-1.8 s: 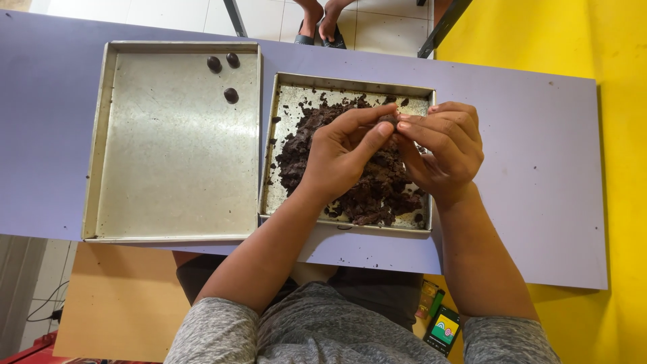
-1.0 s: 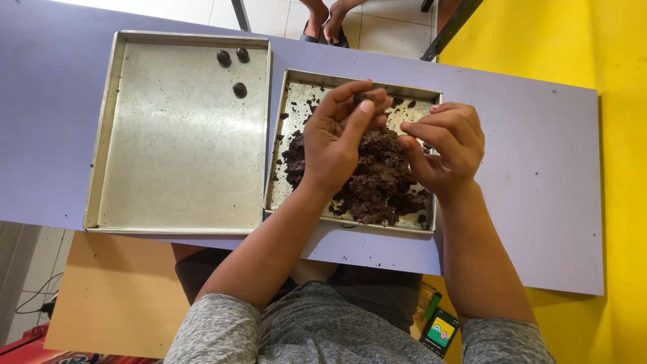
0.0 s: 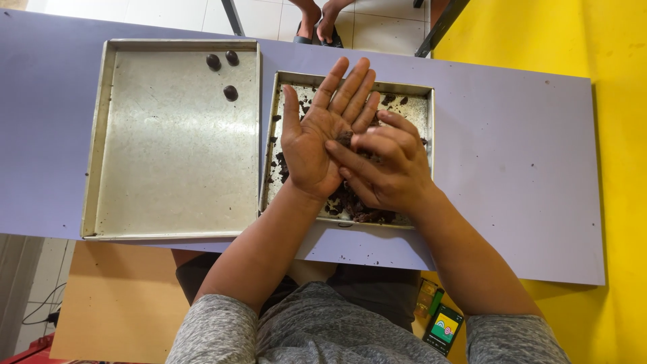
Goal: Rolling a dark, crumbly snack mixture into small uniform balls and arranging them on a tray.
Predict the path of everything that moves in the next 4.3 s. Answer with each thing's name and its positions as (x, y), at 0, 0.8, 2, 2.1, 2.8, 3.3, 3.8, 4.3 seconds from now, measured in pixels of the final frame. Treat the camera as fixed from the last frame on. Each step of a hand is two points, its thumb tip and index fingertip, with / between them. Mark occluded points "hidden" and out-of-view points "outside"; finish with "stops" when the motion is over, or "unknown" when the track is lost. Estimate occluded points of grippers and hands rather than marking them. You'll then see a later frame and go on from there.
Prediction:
left hand: (286, 88)/(348, 61) (297, 106)/(360, 76) (263, 110)/(319, 69) (263, 110)/(321, 69) (263, 110)/(327, 66) (246, 105)/(304, 50) (262, 105)/(320, 60) (256, 105)/(319, 57)
right hand: (344, 163)/(331, 146) (335, 206)/(322, 142) (329, 213)/(313, 174) (336, 191)/(321, 151) (337, 199)/(313, 150) (352, 175)/(331, 147) (336, 201)/(311, 171) (356, 167)/(338, 139)

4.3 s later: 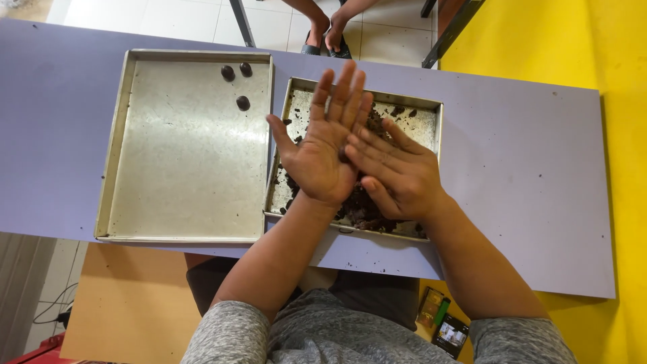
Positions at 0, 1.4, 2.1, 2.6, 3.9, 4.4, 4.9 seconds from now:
left hand: (268, 116)/(329, 71) (267, 114)/(327, 73) (283, 109)/(337, 74) (289, 115)/(346, 77) (281, 119)/(341, 81) (334, 135)/(345, 174) (185, 101)/(207, 98)
right hand: (365, 177)/(347, 150) (344, 190)/(331, 167) (342, 218)/(324, 174) (361, 174)/(345, 135) (349, 186)/(337, 153) (396, 179)/(382, 155) (371, 174)/(349, 155)

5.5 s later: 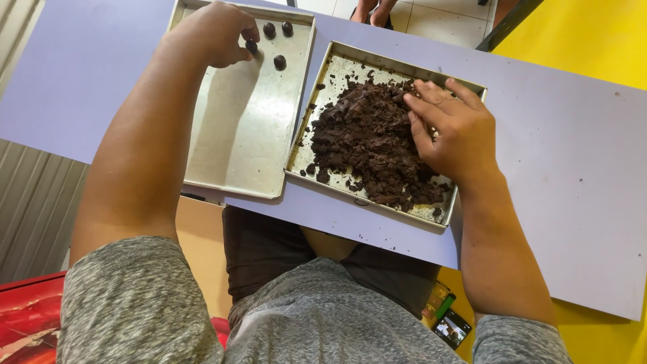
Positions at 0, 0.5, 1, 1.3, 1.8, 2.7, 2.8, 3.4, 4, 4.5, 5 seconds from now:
dark snack mixture ball: hidden hidden hidden hidden (447, 108) (434, 103) (434, 100) (438, 110) (428, 109) (425, 107) hidden
left hand: (250, 56)/(253, 41) (408, 146)/(422, 155) (441, 155)/(458, 141) (433, 143)/(447, 116) (430, 132)/(438, 103) (421, 109)/(428, 80) (421, 110)/(428, 81) (424, 116)/(431, 95) (417, 116)/(423, 99) (419, 115)/(424, 101) (409, 103)/(424, 60)
right hand: (412, 110)/(405, 97) (438, 129)/(425, 115) (422, 128)/(419, 115) (424, 134)/(422, 122) (434, 109)/(429, 94) (429, 111)/(442, 92) (427, 112)/(442, 82) (432, 111)/(437, 104) (427, 108)/(428, 99) (427, 108)/(427, 94) (418, 107)/(431, 89)

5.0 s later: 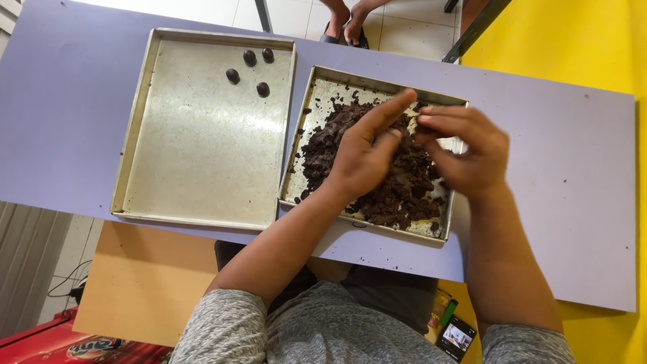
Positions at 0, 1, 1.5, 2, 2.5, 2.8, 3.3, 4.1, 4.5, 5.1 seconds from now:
dark snack mixture ball: hidden hidden hidden (337, 151) (357, 159) (354, 148) hidden hidden hidden hidden
left hand: (401, 130)/(413, 90) (323, 100)/(396, 76) (302, 106)/(358, 78) (308, 93)/(349, 105) (322, 105)/(368, 110) (301, 99)/(358, 85) (288, 108)/(351, 71) (306, 110)/(376, 76) (301, 102)/(370, 72) (301, 100)/(372, 67)
right hand: (411, 135)/(422, 118) (369, 164)/(361, 116) (368, 185)/(361, 144) (402, 233)/(386, 196) (640, 48)/(601, 46) (377, 172)/(372, 111) (361, 197)/(346, 151) (352, 184)/(343, 138) (365, 182)/(350, 153) (377, 169)/(366, 141)

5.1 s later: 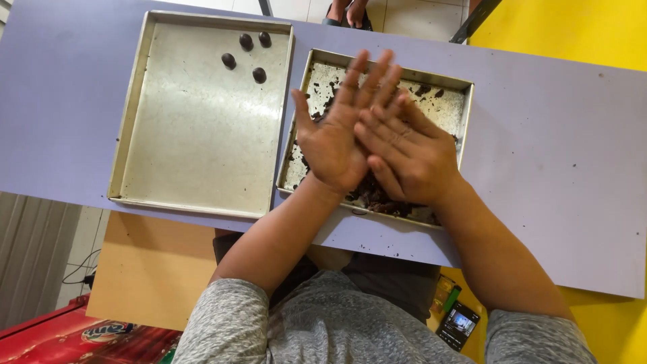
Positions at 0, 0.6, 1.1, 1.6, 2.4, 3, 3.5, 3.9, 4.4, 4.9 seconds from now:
dark snack mixture ball: hidden hidden hidden hidden hidden (335, 152) (364, 147) (397, 141) (274, 96) (232, 85)
left hand: (292, 87)/(364, 51) (290, 91)/(366, 54) (288, 87)/(358, 51) (295, 87)/(372, 50) (279, 84)/(342, 42) (269, 83)/(331, 38) (304, 92)/(378, 55) (396, 154)/(396, 127) (280, 109)/(274, 87) (237, 90)/(229, 78)
right hand: (371, 157)/(358, 128) (358, 155)/(349, 121) (342, 207)/(324, 172) (364, 161)/(350, 135) (337, 212)/(315, 181) (350, 203)/(333, 170) (369, 151)/(367, 138) (394, 144)/(434, 116) (417, 122)/(448, 86) (426, 106)/(421, 93)

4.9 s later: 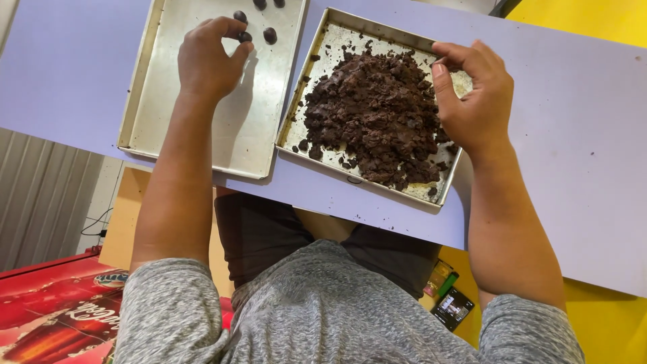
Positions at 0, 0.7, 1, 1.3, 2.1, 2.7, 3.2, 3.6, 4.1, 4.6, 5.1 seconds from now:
small lump of dark crumbly mixture: hidden hidden hidden hidden hidden hidden hidden (417, 65) (425, 75) stops
left hand: (249, 44)/(242, 30) (425, 58)/(421, 29) (413, 67)/(409, 42) (409, 65)/(406, 44) (393, 53)/(389, 40) (391, 53)/(387, 39) (387, 47)/(384, 35) (412, 79)/(415, 42) (411, 84)/(420, 51) (415, 88)/(425, 51) (417, 85)/(424, 64)
right hand: (438, 66)/(434, 52) (436, 106)/(428, 84) (427, 149)/(431, 93) (431, 137)/(435, 117) (400, 73)/(392, 63) (393, 72)/(396, 48) (407, 80)/(397, 70) (427, 63)/(424, 50) (429, 83)/(426, 56) (435, 73)/(435, 62) (426, 75)/(432, 62)

